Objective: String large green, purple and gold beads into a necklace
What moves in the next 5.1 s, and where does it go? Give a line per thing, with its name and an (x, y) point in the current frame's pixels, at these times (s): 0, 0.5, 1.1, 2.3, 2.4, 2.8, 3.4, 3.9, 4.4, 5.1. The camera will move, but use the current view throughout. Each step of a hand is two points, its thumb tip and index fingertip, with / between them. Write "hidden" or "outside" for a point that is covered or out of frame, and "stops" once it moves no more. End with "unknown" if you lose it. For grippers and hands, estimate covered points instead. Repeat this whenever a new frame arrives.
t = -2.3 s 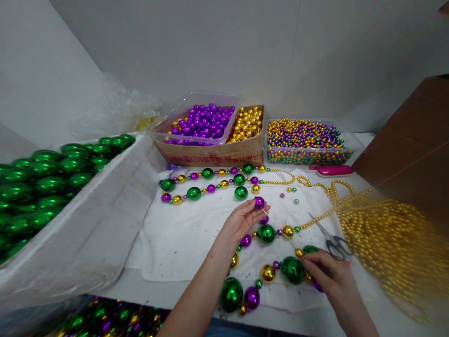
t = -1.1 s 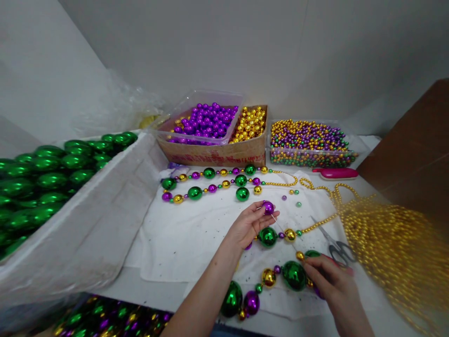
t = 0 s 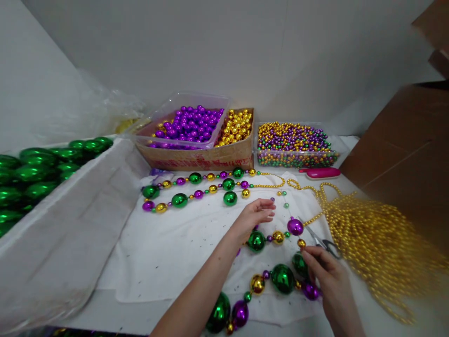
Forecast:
long beading needle: (288, 212) (298, 220) (286, 225) (285, 213) (284, 213) (277, 218) (270, 229) (271, 229) (279, 237) (295, 204)
large purple bead: (295, 227) (306, 236) (296, 243) (298, 237) (297, 237) (290, 241) (285, 251) (285, 251) (283, 245) (290, 244)
small green bead: (286, 205) (285, 201) (272, 202) (290, 222) (289, 222) (282, 226) (275, 236) (275, 235) (276, 230) hidden
large gold bead: (246, 194) (246, 194) (246, 194) hidden hidden (257, 204) (256, 207) (258, 208) (268, 219) (298, 235)
left hand: (275, 213)/(277, 205) (285, 200)/(287, 199) (271, 202)/(273, 202) (253, 196)/(255, 190) (255, 197)/(255, 191) (254, 198)/(262, 202) (253, 207)/(255, 204) (256, 210)/(256, 202) (269, 221)/(263, 203) (294, 178)/(306, 181)
right hand: (302, 252)/(300, 254) (315, 258)/(312, 260) (307, 265)/(304, 267) (308, 259)/(305, 259) (308, 259)/(304, 260) (302, 263)/(299, 263) (299, 274)/(297, 275) (298, 275)/(296, 275) (293, 269)/(293, 268) (312, 233)/(309, 216)

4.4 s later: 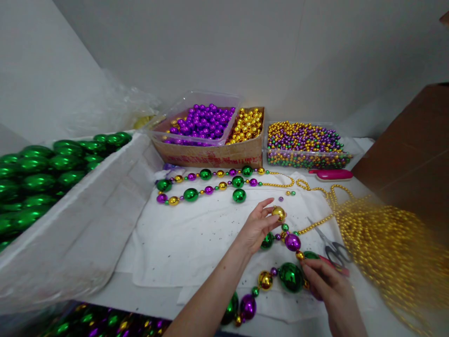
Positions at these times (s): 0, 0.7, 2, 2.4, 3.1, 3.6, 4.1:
long beading needle: (288, 235) (310, 200) (287, 219) (285, 221) (305, 215) (278, 230) (283, 233)
large purple bead: (293, 242) (304, 239) (292, 255) (292, 256) (291, 255) (289, 255) (293, 260)
small green bead: (285, 227) hidden (297, 251) (297, 253) hidden hidden hidden
large gold bead: (279, 215) (313, 230) (303, 259) (302, 262) (298, 254) (296, 259) (306, 269)
small purple bead: (281, 198) hidden (271, 195) (270, 197) (309, 236) (293, 249) (301, 254)
large green bead: (239, 196) (239, 196) (239, 196) (239, 196) (241, 195) (247, 200) (250, 205)
left hand: (279, 217)/(273, 200) (309, 175)/(322, 178) (269, 195)/(275, 194) (269, 195)/(275, 195) (249, 200)/(245, 188) (239, 190)/(254, 197) (247, 200)/(250, 200)
right hand: (303, 266)/(301, 266) (324, 231)/(321, 214) (302, 247)/(295, 241) (301, 250)/(294, 244) (309, 243)/(310, 250) (296, 257)/(296, 262) (306, 263)/(303, 267)

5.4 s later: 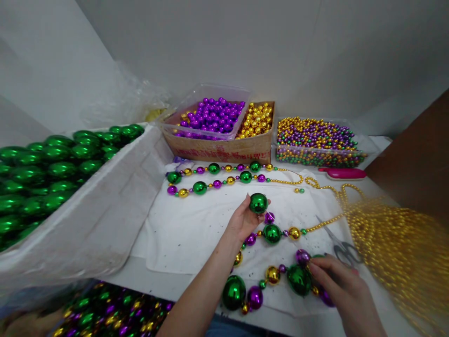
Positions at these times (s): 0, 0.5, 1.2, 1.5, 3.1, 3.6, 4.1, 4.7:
large-bead necklace strand: (272, 273) (274, 274) (274, 274) (271, 272) (253, 262) (263, 261) (274, 267) (268, 265)
long beading needle: (286, 235) (287, 239) (289, 243) (274, 196) hidden hidden hidden (405, 176)
large purple bead: (302, 257) (298, 257) (296, 255) (294, 254) (213, 220) (278, 228) (293, 263) (279, 247)
large gold bead: hidden hidden (292, 253) (294, 244) (211, 206) (287, 213) (270, 234) (261, 245)
small purple bead: (305, 258) (302, 254) (293, 245) hidden hidden hidden hidden hidden
large green bead: (258, 203) (271, 215) (282, 229) (288, 220) (227, 188) (320, 190) (340, 251) (327, 240)
left hand: (251, 195)/(262, 198) (266, 214)/(275, 205) (277, 218)/(288, 216) (283, 193)/(301, 199) (234, 186)/(244, 186) (327, 169)/(349, 177) (350, 253)/(348, 234) (295, 187)/(298, 189)
right hand: (310, 268)/(307, 269) (306, 265)/(305, 266) (291, 249)/(296, 247) (305, 233)/(301, 228) outside unknown

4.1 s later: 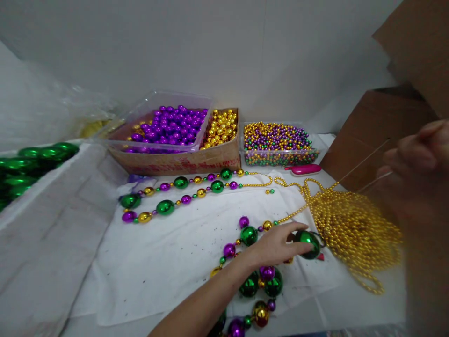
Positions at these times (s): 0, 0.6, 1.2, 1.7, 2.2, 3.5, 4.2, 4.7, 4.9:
long beading needle: hidden (341, 173) (327, 180) (324, 189) (289, 213) (273, 231) (275, 222) (264, 232) (265, 234)
large purple bead: (267, 271) (257, 256) stops
large gold bead: (244, 248) (240, 260) stops
large green bead: (307, 245) (298, 238) stops
small gold bead: (267, 192) (267, 192) hidden hidden (266, 197) (255, 204) (285, 242) (276, 249) (277, 251)
left hand: (312, 248)/(310, 229) (267, 191)/(269, 192) (270, 193)/(274, 189) (270, 195)/(273, 195) (265, 197)/(268, 196) (255, 206)/(251, 200) (252, 222)/(247, 221) (246, 221)/(245, 210) (246, 221)/(244, 210)
right hand: (433, 131)/(430, 136) (337, 207)/(337, 211) (329, 211)/(328, 215) (324, 215)/(323, 221) (304, 234)/(300, 236) (294, 254)/(288, 252) (288, 247)/(286, 252) (279, 256)/(280, 264) (280, 257)/(280, 263)

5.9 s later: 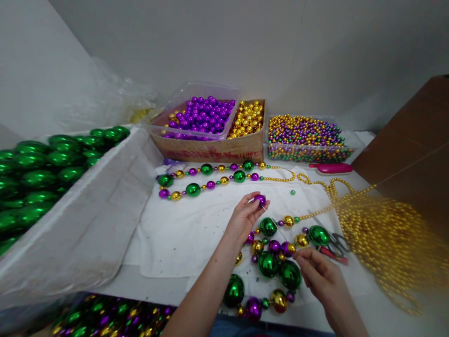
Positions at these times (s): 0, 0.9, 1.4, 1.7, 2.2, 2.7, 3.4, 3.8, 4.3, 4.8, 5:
long beading needle: (279, 229) (279, 231) (279, 232) (280, 234) (286, 227) (305, 185) (311, 201) (301, 210) (296, 216) (293, 196) (301, 182)
small gold bead: (291, 249) (292, 250) (289, 249) (288, 248) (289, 232) hidden hidden hidden hidden hidden hidden
large purple bead: (260, 201) (259, 202) (262, 205) (266, 209) (278, 216) (303, 222) (314, 254) (314, 254) (314, 254) (309, 243) (307, 239)
small green bead: (293, 192) (293, 192) (293, 192) (293, 192) (293, 192) (292, 189) (291, 184) (282, 189) (279, 191) (300, 212) hidden
left hand: (260, 202)/(258, 195) (260, 205)/(258, 196) (262, 207)/(258, 193) (266, 211)/(256, 193) (274, 203)/(280, 203) (312, 176)/(322, 179) (292, 188)/(295, 185) (282, 190)/(283, 185) (279, 193)/(278, 188) (287, 177)/(286, 181) (300, 165)/(299, 169)
right hand: (295, 256)/(293, 262) (296, 258)/(294, 264) (293, 258)/(292, 267) (292, 256)/(290, 261) (292, 238)/(292, 233) (309, 211)/(306, 214) (326, 222)/(317, 218) (319, 234)/(309, 228) (318, 245)/(308, 235) (310, 214)/(301, 203) (310, 201)/(300, 190)

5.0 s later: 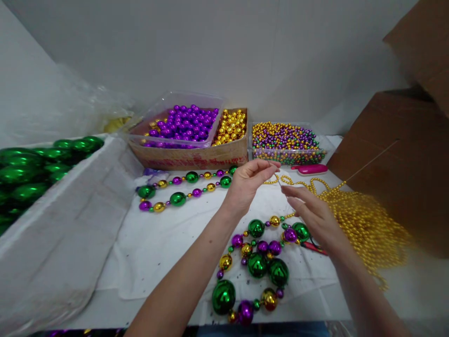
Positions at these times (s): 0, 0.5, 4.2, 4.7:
large-bead necklace strand: (257, 266) (260, 260) hidden (250, 219)
long beading needle: (279, 183) (286, 92) hidden hidden
large purple bead: (262, 247) (262, 247) hidden (179, 252)
large gold bead: (246, 250) hidden hidden (168, 240)
large green bead: (300, 232) (300, 232) hidden (158, 237)
large purple bead: (290, 235) (296, 213) hidden (203, 226)
left hand: (276, 168)/(277, 171) (292, 185)/(299, 190) unknown
right hand: (289, 199)/(280, 191) (298, 158)/(287, 165) unknown

